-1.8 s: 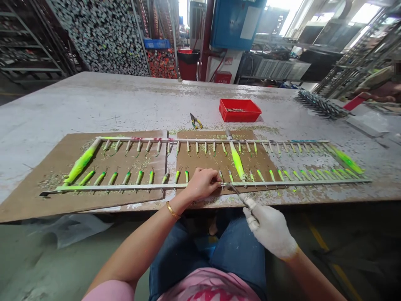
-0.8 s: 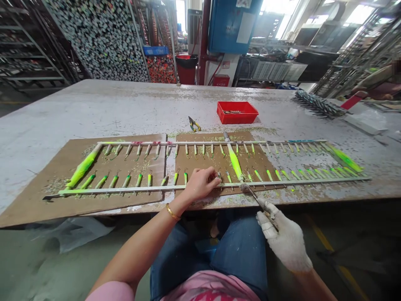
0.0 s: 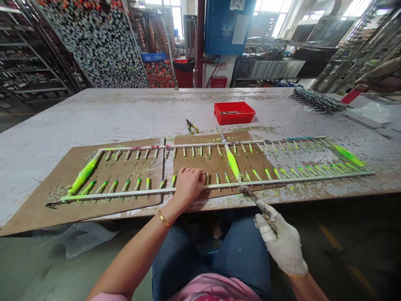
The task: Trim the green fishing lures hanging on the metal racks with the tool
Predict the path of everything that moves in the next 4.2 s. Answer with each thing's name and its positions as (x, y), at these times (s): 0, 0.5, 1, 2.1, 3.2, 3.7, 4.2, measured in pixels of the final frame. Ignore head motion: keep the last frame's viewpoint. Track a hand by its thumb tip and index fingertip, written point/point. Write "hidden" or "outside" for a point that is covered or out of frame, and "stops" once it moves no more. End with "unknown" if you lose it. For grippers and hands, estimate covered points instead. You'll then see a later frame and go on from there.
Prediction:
L-shaped metal socket wrench: (258, 204) (247, 204) (242, 204) hidden (231, 207) (228, 202) (240, 192)
left hand: (203, 174)/(203, 175) (200, 180)/(197, 180) (204, 183)/(206, 183) stops
right hand: (259, 216)/(258, 202) (250, 213)/(247, 200) (246, 215)/(242, 202) unknown

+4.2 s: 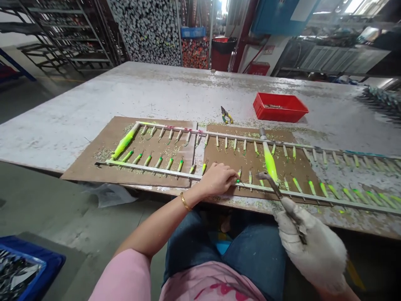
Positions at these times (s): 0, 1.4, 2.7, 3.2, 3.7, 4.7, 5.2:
L-shaped metal socket wrench: (281, 200) (266, 206) (283, 199) (271, 202) (257, 199) (290, 201) (258, 209)

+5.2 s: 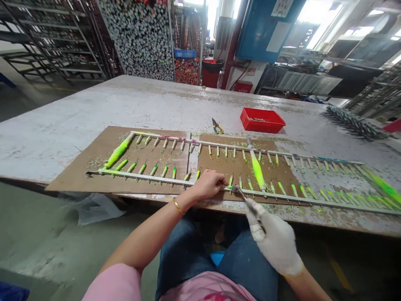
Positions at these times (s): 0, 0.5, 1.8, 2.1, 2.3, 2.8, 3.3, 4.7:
L-shaped metal socket wrench: (249, 206) (281, 199) hidden hidden (269, 195) (246, 202) (280, 200) hidden

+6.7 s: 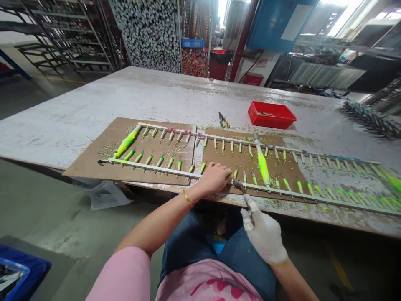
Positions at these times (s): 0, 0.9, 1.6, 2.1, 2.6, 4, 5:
L-shaped metal socket wrench: (246, 200) (247, 207) (246, 208) (235, 177) (232, 177) (230, 171) (230, 169)
left hand: (232, 176)/(228, 179) (214, 168)/(207, 167) (215, 169)/(215, 171) (220, 192)/(224, 189) (221, 192)/(224, 186) (219, 188)/(226, 182) (217, 185)/(223, 181)
right hand: (253, 214)/(252, 201) (248, 216)/(248, 202) (245, 218)/(246, 204) (236, 182)/(235, 172) (233, 181)/(231, 172) (231, 177)/(228, 166) (227, 178)/(227, 165)

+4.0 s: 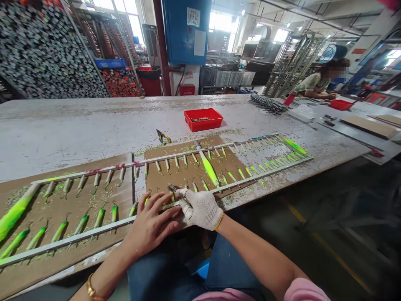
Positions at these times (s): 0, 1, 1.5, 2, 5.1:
left hand: (174, 221)/(179, 209) (173, 217)/(177, 209) (172, 217)/(177, 209) (156, 216)/(162, 209) (169, 208)/(171, 210)

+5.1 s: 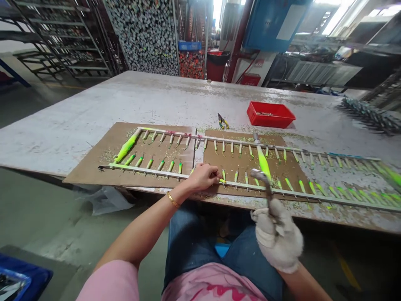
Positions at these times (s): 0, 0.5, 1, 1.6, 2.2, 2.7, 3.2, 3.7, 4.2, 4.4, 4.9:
L-shaped metal socket wrench: hidden (252, 204) (261, 199) (272, 192) (250, 198) (252, 193) (235, 199) (265, 193) (248, 206) (238, 201) (255, 196)

